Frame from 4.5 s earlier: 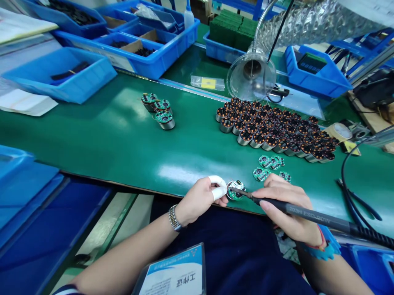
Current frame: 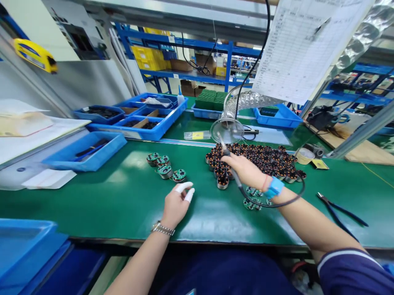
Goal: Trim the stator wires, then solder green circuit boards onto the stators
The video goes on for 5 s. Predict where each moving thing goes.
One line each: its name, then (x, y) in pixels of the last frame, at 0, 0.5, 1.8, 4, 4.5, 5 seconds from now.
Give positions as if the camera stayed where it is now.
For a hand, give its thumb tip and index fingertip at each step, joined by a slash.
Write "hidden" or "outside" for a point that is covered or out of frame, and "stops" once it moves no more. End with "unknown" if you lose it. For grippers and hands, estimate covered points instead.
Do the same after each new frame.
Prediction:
soldering iron: (233, 168) (286, 208) (312, 189) hidden (289, 146) (342, 161)
copper-wound stator: (223, 180) (224, 182) (215, 209) hidden hidden (214, 211)
copper-wound stator: hidden hidden (302, 184) (223, 182) stops
left hand: (194, 190)/(193, 184) (225, 191)/(218, 179) (216, 216)/(211, 201) unknown
right hand: (234, 169)/(222, 162) (276, 209)/(276, 194) (301, 188)/(304, 175) unknown

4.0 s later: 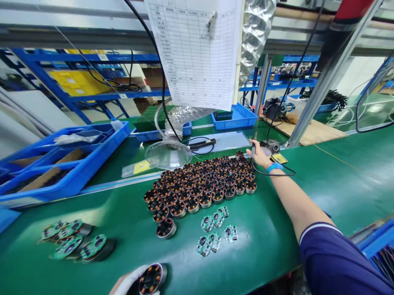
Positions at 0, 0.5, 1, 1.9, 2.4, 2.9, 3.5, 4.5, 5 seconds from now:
soldering iron: hidden (244, 149) (287, 157) (243, 256) (240, 272) (236, 293) (172, 284) outside outside
copper-wound stator: hidden hidden (152, 281) (156, 280) (156, 280) (167, 285) (162, 291) (164, 287) (162, 290)
round green circuit board: (231, 234) (231, 234) (231, 234) (233, 251) (226, 262) (222, 284) (157, 291) (166, 281) (165, 282)

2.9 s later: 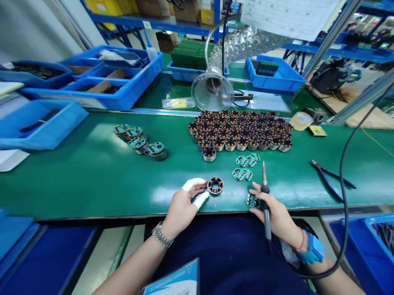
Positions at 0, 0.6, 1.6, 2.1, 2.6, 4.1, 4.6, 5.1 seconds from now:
soldering iron: (266, 206) (225, 184) (244, 194) (250, 200) (245, 199) (230, 192) stops
round green circuit board: (253, 200) (215, 184) stops
left hand: (208, 194)/(205, 183) (206, 188)/(208, 186) (209, 185)/(208, 187) (208, 186)/(207, 186) (207, 185)/(206, 187) (206, 181)/(209, 183) (212, 185)/(215, 185) (208, 187)/(209, 188)
right hand: (255, 210)/(254, 197) (219, 193)/(210, 181) (225, 187)/(219, 177) (232, 198)/(221, 191) (229, 197)/(218, 191) (219, 191)/(211, 179) (220, 190)/(215, 178) (220, 190)/(214, 178)

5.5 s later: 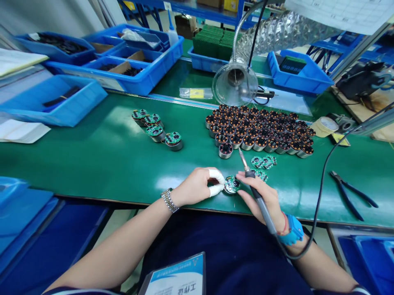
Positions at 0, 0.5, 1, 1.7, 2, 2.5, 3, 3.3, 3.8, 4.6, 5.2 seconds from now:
soldering iron: (259, 199) (280, 222) (276, 221) (248, 187) (251, 195) (248, 200) (248, 203) (273, 202) (282, 195) (283, 192) (367, 191)
copper-wound stator: (231, 186) (232, 185) (232, 185) (231, 187) (234, 190) (231, 196) stops
round green circuit board: (231, 184) (232, 182) (232, 183) (231, 185) (234, 187) (231, 195) (230, 195) (234, 192) stops
left hand: (222, 187)/(224, 188) (222, 186)/(223, 187) (222, 186)/(223, 188) (225, 198)/(231, 193) (231, 201)/(231, 203) (229, 193)/(228, 193) (228, 191)/(226, 194) (228, 191)/(226, 193) (228, 192)/(225, 193) (226, 192)/(225, 193) (227, 203)/(227, 173)
right hand: (243, 194)/(240, 180) (255, 211)/(244, 203) (253, 212)/(241, 203) (236, 193)/(229, 176) (236, 200)/(236, 180) (236, 194)/(226, 188) (235, 196)/(226, 189) (250, 198)/(244, 182) (258, 194)/(249, 191) (261, 192)/(251, 188) (339, 179)/(332, 172)

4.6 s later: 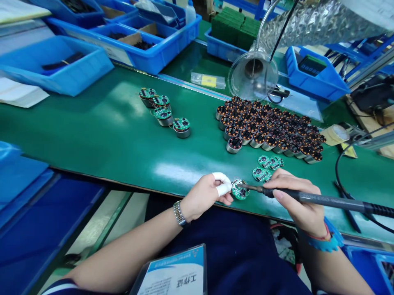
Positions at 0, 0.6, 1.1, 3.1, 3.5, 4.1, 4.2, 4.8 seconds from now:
soldering iron: (299, 197) (386, 207) (290, 206) (349, 154) (319, 166) (280, 195) (258, 199) (266, 188)
copper-wound stator: (239, 190) (236, 191) (240, 196) (160, 135) stops
round green circuit board: (240, 188) (240, 190) (245, 197) (158, 131) stops
copper-wound stator: hidden hidden hidden (308, 159) (306, 160) (256, 182) (237, 186) (230, 186)
round green circuit board: hidden (260, 176) (260, 176) (260, 176) (260, 176) (260, 176) (260, 176) (257, 184)
left hand: (232, 189)/(231, 189) (231, 199)/(233, 169) (234, 200)/(242, 173) unknown
right hand: (272, 193)/(264, 188) (355, 191)/(350, 182) (267, 206)/(274, 188) (346, 144)/(344, 143) (314, 163)/(311, 155) (272, 197)/(263, 192) (256, 201)/(244, 199) (255, 192)/(254, 180)

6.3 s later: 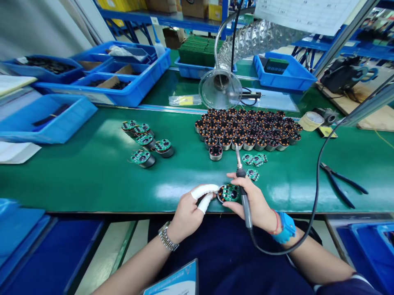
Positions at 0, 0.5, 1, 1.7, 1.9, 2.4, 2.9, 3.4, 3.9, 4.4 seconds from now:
soldering iron: (244, 195) (239, 195) (237, 197) (263, 203) (266, 203) (262, 205) (262, 198) (244, 192) (248, 193) (247, 191)
copper-wound stator: (223, 195) (226, 195) (225, 196) (229, 195) (230, 195) (231, 195) stops
left hand: (214, 193)/(219, 189) (218, 194)/(221, 194) (221, 190)/(220, 191) (220, 186)/(219, 191) (220, 187)/(219, 190) (219, 188)/(220, 190) (219, 188)/(219, 190) (217, 192)/(219, 194) (221, 187)/(225, 186) (219, 195)/(219, 195)
right hand: (227, 204)/(231, 184) (223, 208)/(225, 187) (226, 193)/(217, 186) (247, 200)/(239, 184) (246, 199)/(235, 193) (243, 202)/(229, 195) (246, 195)/(237, 184) (233, 202)/(227, 183) (238, 201)/(231, 181) (236, 198)/(229, 180)

